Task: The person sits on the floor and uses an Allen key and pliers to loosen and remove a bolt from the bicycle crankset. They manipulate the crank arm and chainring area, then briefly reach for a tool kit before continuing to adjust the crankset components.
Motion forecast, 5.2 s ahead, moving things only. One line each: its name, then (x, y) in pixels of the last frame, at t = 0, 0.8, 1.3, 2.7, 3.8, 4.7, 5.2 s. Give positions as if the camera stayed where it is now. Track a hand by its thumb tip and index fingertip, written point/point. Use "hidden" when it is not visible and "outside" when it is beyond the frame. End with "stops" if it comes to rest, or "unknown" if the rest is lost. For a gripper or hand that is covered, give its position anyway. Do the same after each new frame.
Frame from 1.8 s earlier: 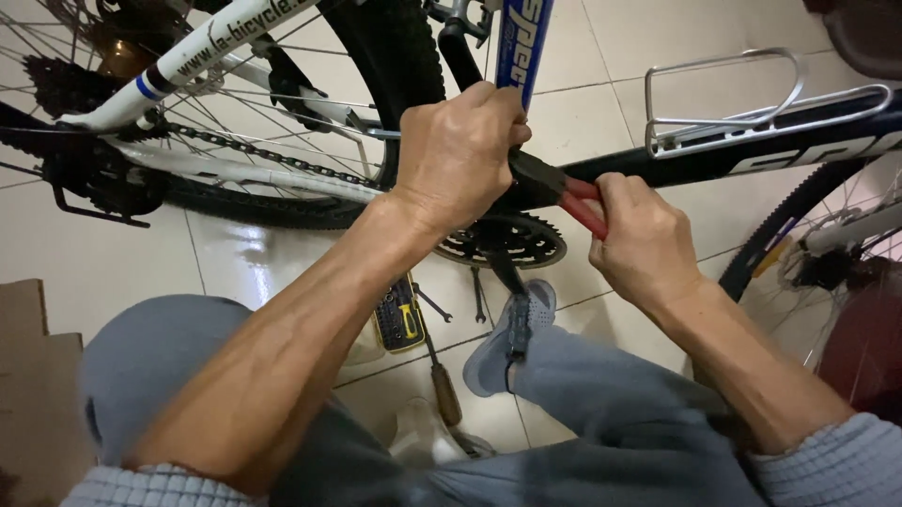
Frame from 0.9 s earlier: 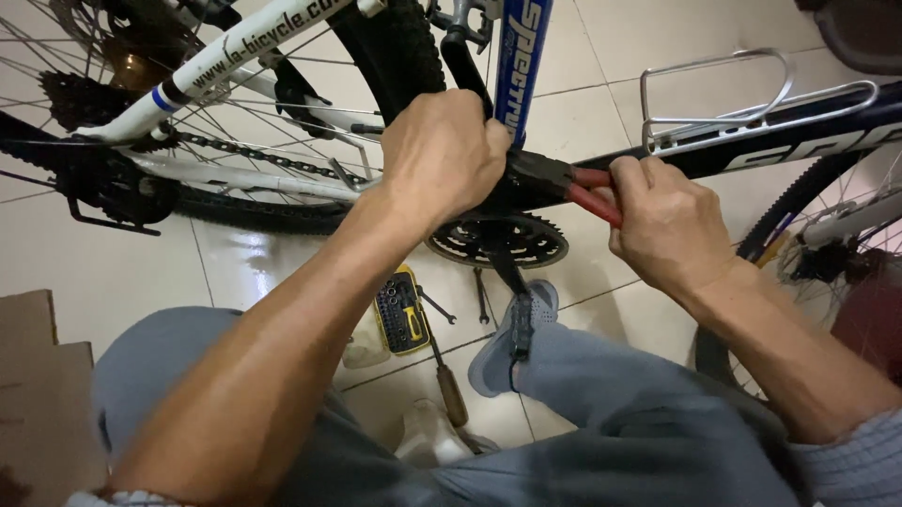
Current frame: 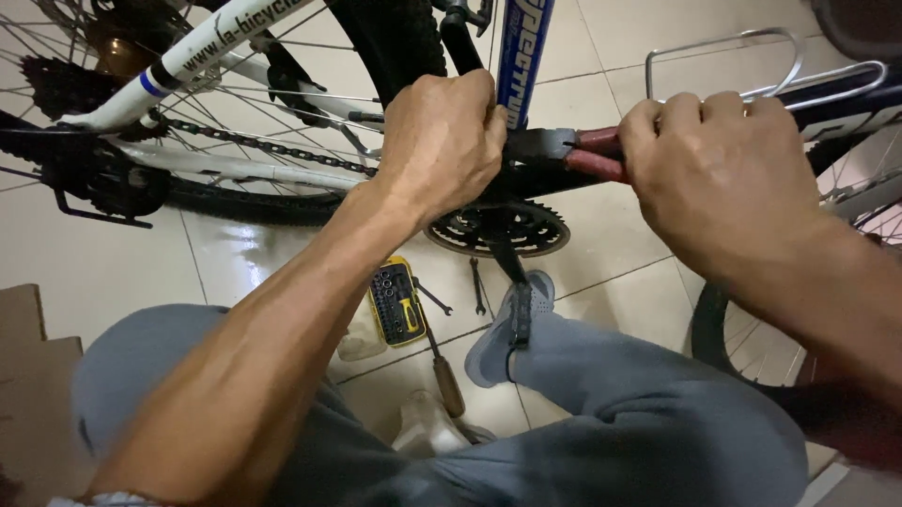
red-handled pliers: (575, 149) (569, 174) stops
silver L-shaped socket wrench: hidden hidden hidden (424, 207) (424, 211) (423, 184) (420, 186)
left hand: (503, 104)/(481, 123) (515, 99)/(493, 114) (513, 112)/(494, 128) (453, 151)/(456, 166) (461, 156)/(460, 169) (461, 164)/(461, 156) (455, 156)/(457, 150)
right hand: (625, 150)/(666, 121) (601, 197)/(610, 183) (600, 199)/(607, 185) (602, 216)/(606, 181) stops

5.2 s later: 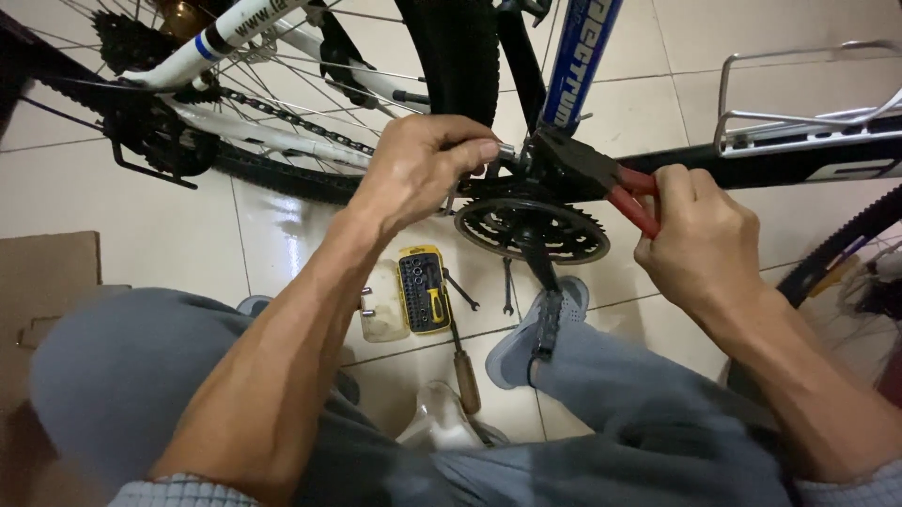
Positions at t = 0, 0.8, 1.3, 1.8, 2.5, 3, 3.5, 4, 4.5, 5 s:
silver L-shaped socket wrench: (458, 176) (461, 204) (455, 194) (465, 172) (457, 200) (452, 207) (465, 189) (462, 202) stops
left hand: (498, 148)/(501, 143) (506, 151)/(505, 161) (485, 140)/(489, 138) (497, 148)/(498, 162) (508, 152)/(499, 160) (485, 149)/(490, 165) (505, 142)/(509, 162) (507, 158)/(494, 162) (504, 144)/(500, 182) (516, 139)/(501, 184)

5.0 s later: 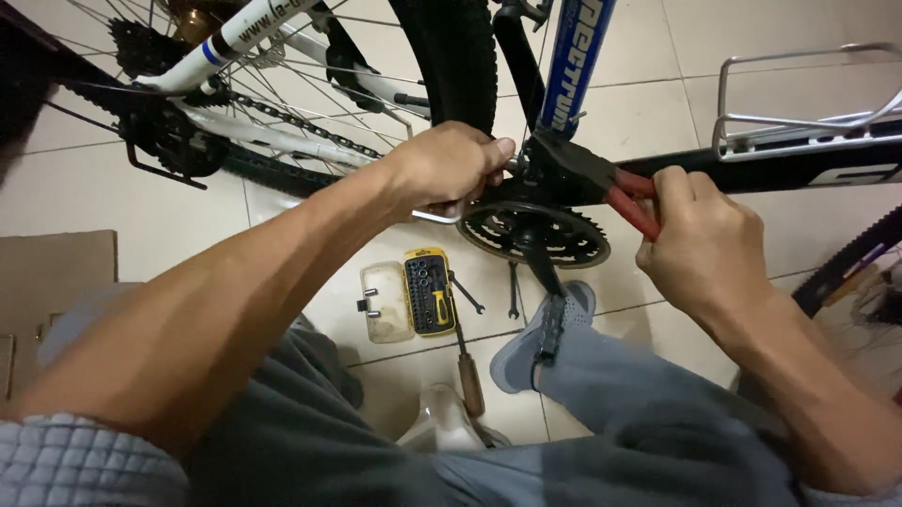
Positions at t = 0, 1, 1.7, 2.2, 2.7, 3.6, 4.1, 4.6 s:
silver L-shaped socket wrench: (458, 204) (470, 185) (446, 201) (458, 201) (452, 208) (455, 206) (442, 211) (426, 211)
left hand: (511, 141)/(496, 186) (502, 166)/(479, 164) (498, 149)/(498, 180) (511, 146)/(479, 187) (509, 150)/(489, 182) (506, 155)/(479, 171) (499, 150)/(491, 169) (474, 165)/(484, 159)
right hand: (654, 227)/(660, 200) (651, 226)/(662, 197) (650, 234)/(660, 197) (651, 236)/(658, 202) (656, 226)/(663, 199) (656, 231)/(666, 194) (653, 224)/(661, 195) (644, 193)/(669, 177)

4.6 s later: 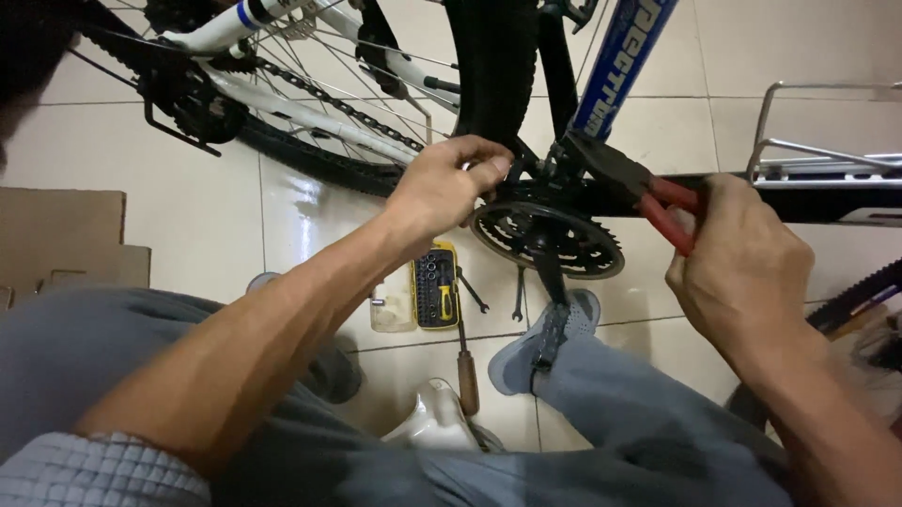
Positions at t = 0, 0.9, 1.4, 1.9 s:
red-handled pliers: (647, 193) (525, 351) (470, 314) (473, 297)
left hand: (503, 163)/(513, 158) (505, 206)/(505, 168) (418, 291)/(431, 285) (399, 325)/(404, 324)
right hand: (673, 210)/(701, 196) (560, 383)/(569, 373) (464, 332)/(465, 351) (466, 351)/(477, 337)

